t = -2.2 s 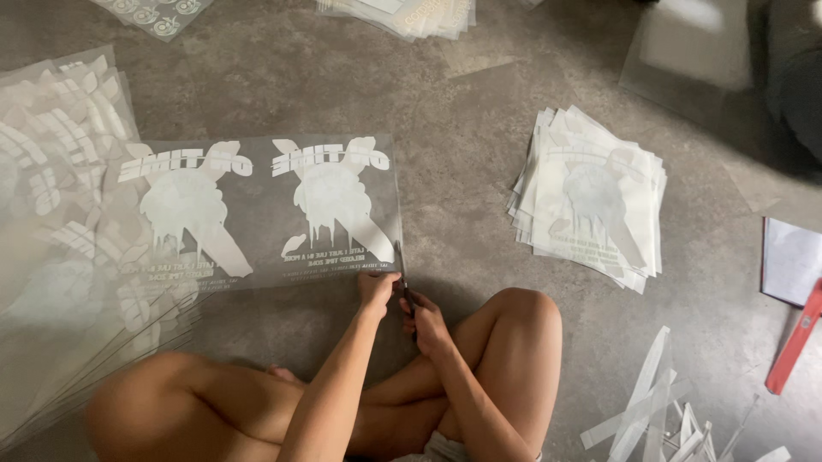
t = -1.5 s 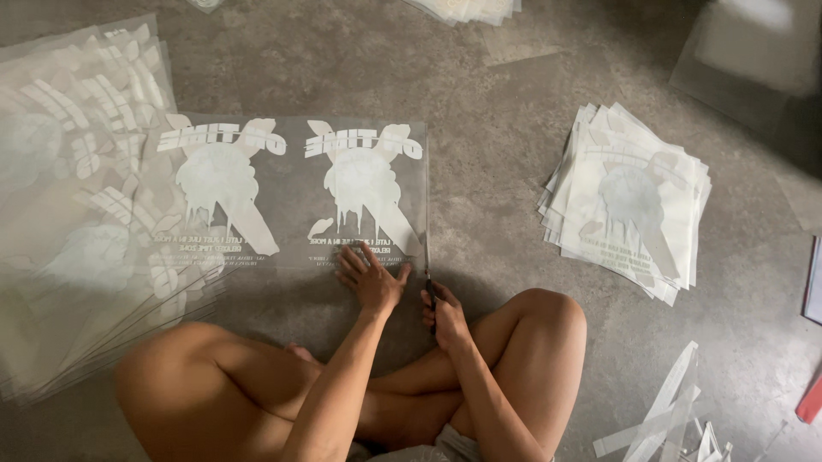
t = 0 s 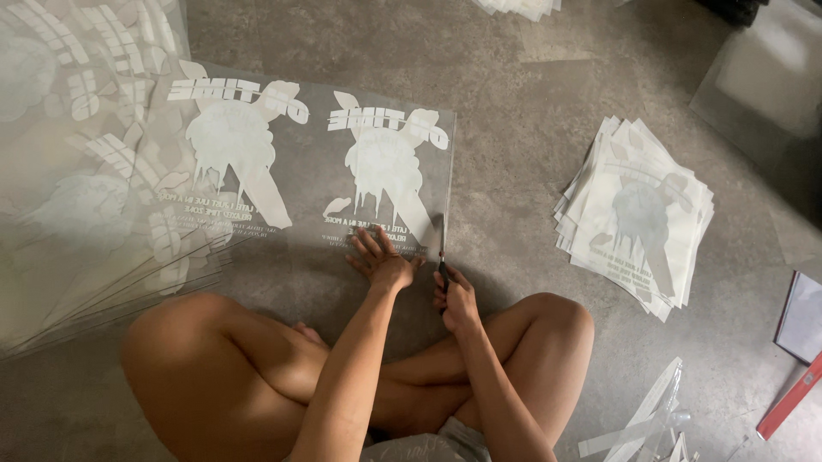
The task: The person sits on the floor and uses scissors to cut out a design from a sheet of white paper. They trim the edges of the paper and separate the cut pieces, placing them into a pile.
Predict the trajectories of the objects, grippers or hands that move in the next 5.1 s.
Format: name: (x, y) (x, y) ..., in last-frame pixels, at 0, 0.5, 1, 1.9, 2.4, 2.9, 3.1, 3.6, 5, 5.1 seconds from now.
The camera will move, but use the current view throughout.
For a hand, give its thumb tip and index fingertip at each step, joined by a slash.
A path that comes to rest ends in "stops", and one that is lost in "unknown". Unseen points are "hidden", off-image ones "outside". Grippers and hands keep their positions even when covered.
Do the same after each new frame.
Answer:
black-handled scissors: (442, 262) (443, 235) (449, 205) (453, 159) (471, 131) (499, 192) (615, 235) (706, 461) (425, 301) (420, 304)
clear film with white print: (381, 178) (383, 176) (383, 171) (385, 169) (384, 173) (387, 173) (393, 175) (404, 169) (453, 171) (452, 171)
clear film with white print: (229, 157) (232, 149) (234, 146) (241, 140) (239, 143) (247, 139) (259, 137) (265, 139) (308, 177) (306, 176)
thin clear film strip: hidden hidden hidden hidden (451, 188) (477, 230) (572, 234) outside hidden hidden
left hand: (421, 256)/(377, 230) (424, 254)/(376, 229) (423, 256)/(376, 229) (425, 257)/(376, 229) (425, 257)/(376, 229) (423, 261)/(376, 228) (426, 262)/(376, 224) (390, 233)/(348, 201) (389, 240)/(367, 211) (388, 238)/(367, 211)
right hand: (437, 274)/(441, 265) (436, 244)/(440, 237) (441, 212)/(444, 207) (445, 170)/(447, 165) (456, 148)/(473, 135) (501, 212)/(511, 192) (595, 241)/(615, 233) (684, 449)/(694, 460) (425, 309)/(431, 317) (421, 315)/(425, 322)

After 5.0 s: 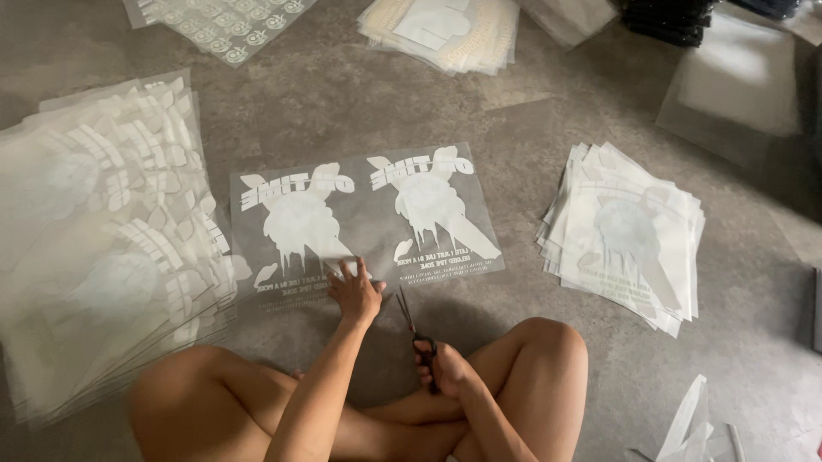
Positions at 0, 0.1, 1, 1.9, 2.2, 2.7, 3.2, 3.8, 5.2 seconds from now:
black-handled scissors: (416, 336) (412, 340) (409, 339) (406, 328) (406, 326) (408, 330) (404, 303) (392, 246) (500, 259)
clear film with white print: (433, 213) (432, 213) (436, 211) (433, 208) (432, 210) (444, 223) (443, 225) (441, 219) (451, 222)
clear film with white print: (302, 235) (301, 234) (307, 238) (303, 242) (306, 245) (317, 239) stops
left hand: (382, 283)/(359, 259) (381, 282)/(359, 259) (378, 283)/(360, 264) (385, 280)/(368, 268) (382, 291)/(339, 271) (383, 296)/(342, 269) stops
right hand: (417, 344)/(423, 352) (413, 350)/(418, 358) (409, 345)/(408, 355) (404, 337)/(407, 340) (402, 336)/(403, 336) (403, 340)/(403, 338) (400, 313)/(402, 311) (387, 253)/(392, 255) (493, 278)/(508, 272)

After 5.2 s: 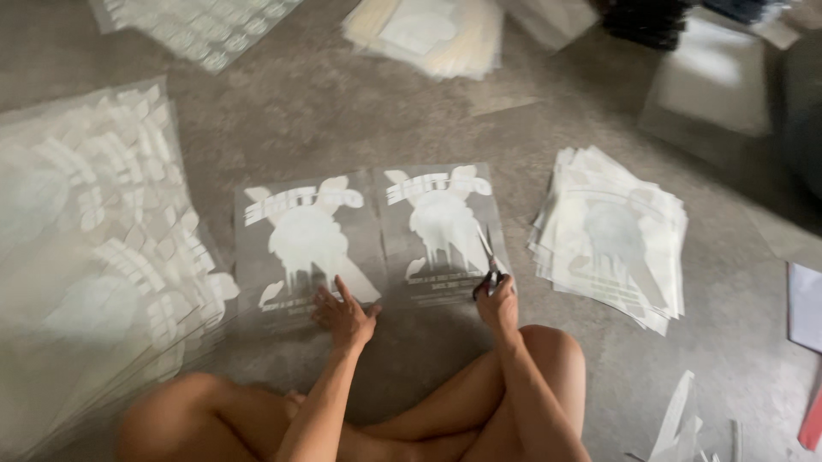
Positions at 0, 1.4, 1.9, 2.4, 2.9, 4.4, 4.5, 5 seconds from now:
black-handled scissors: (492, 267) (475, 278) (475, 285) (480, 276) (461, 297) (439, 327) (436, 325) (430, 321)
clear film with white print: (442, 231) (435, 226) (423, 234) (383, 227) (364, 247) (346, 240) stops
left hand: (378, 305)/(334, 278) (422, 262)/(395, 271) (400, 281)/(382, 273) (385, 267)/(384, 261) (389, 292)/(392, 300) (414, 278)/(407, 276) (415, 280)/(408, 279) (421, 285)/(414, 284)
right hand: (485, 286)/(500, 280) (464, 291)/(479, 283) (468, 297)/(480, 288) (472, 298)/(486, 287) (455, 311)/(453, 306) (434, 329)/(433, 346) (432, 329)/(432, 346) (426, 327)/(429, 341)

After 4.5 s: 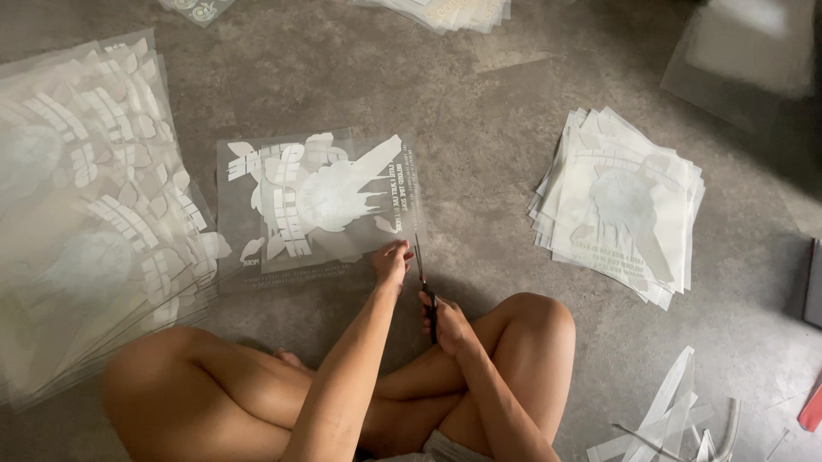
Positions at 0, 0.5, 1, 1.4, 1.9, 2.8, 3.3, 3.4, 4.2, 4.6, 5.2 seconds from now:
black-handled scissors: (426, 287) (420, 283) (422, 284) (425, 282) (423, 282) (430, 280) (430, 274) (430, 272) (431, 259) (431, 249) (428, 225)
clear film with white print: (338, 200) (343, 201) (348, 200) (351, 199) (350, 202) stops
left hand: (410, 243)/(403, 243) (417, 249)/(410, 248) (415, 254)/(415, 255) (419, 256)/(417, 259) (422, 257)/(417, 260) (406, 262)/(350, 243) stops
right hand: (421, 291)/(421, 308) (416, 290)/(418, 303) (418, 294)/(418, 299) (421, 294)/(419, 294) (419, 292)/(416, 292) (427, 291)/(426, 290) (424, 283)/(427, 280) (425, 284)/(430, 280) (430, 274)/(425, 267) (426, 259)/(426, 256) (424, 239)/(423, 238)

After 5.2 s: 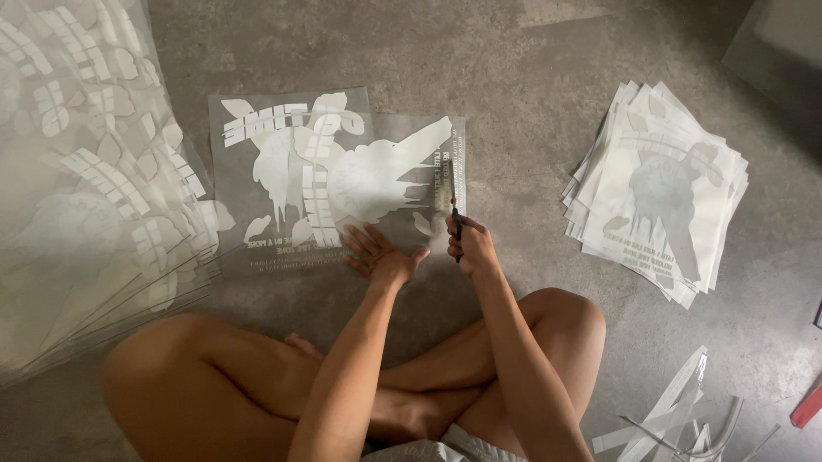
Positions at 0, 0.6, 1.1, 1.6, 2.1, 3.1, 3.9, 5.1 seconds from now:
black-handled scissors: (455, 210) (454, 188) (451, 182) (451, 169) (473, 140) (751, 418) (447, 215) (704, 312)
clear film with white print: (372, 181) (374, 181) (374, 180) (373, 182) (370, 184) (391, 180) (372, 236) (663, 213)
clear film strip with small text: hidden hidden hidden hidden (463, 199) (728, 401) hidden hidden
left hand: (426, 249)/(364, 226) (426, 250)/(365, 226) (428, 250)/(365, 226) (428, 250)/(366, 226) (426, 250)/(365, 227) (398, 248)/(386, 227) (356, 292)/(338, 279) (597, 236)/(602, 199)
right hand: (450, 226)/(448, 224) (447, 200)/(445, 198) (443, 192)/(444, 191) (444, 177)/(447, 185) (455, 155)/(478, 143) (747, 421)/(745, 431) (412, 220)/(441, 232) (675, 292)/(686, 307)

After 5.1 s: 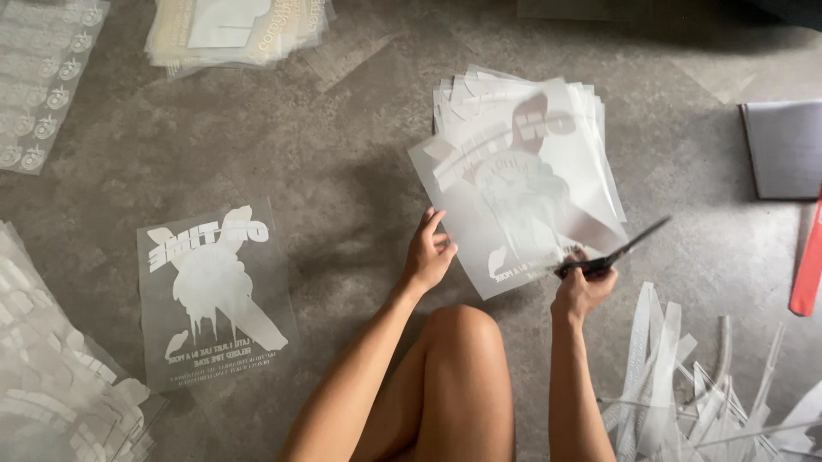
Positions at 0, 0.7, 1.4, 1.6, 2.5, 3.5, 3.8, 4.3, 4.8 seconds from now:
black-handled scissors: (609, 259) (613, 249) (352, 344) (349, 344) (349, 345) (329, 381) (335, 374) (332, 374) (324, 379)
clear film with white print: (516, 189) (537, 179) (518, 181) stops
clear film with white print: (213, 293) (219, 298) (249, 279) (258, 312) (214, 343) (205, 336) stops
left hand: (453, 248)/(444, 211) (208, 361)/(168, 374) (288, 376)/(261, 364) (306, 377)/(281, 350) (313, 346)/(278, 330) (295, 332)/(278, 322) (292, 345)/(271, 329) (302, 351)/(259, 334) (303, 345)/(260, 331)
right hand: (574, 253)/(592, 262) (577, 248)/(606, 256) (343, 368)/(346, 342) (339, 363)/(344, 344) (340, 364)/(349, 343) (329, 388)/(335, 391) (334, 383)/(341, 384) (324, 388)/(334, 378) (317, 395)/(327, 383)

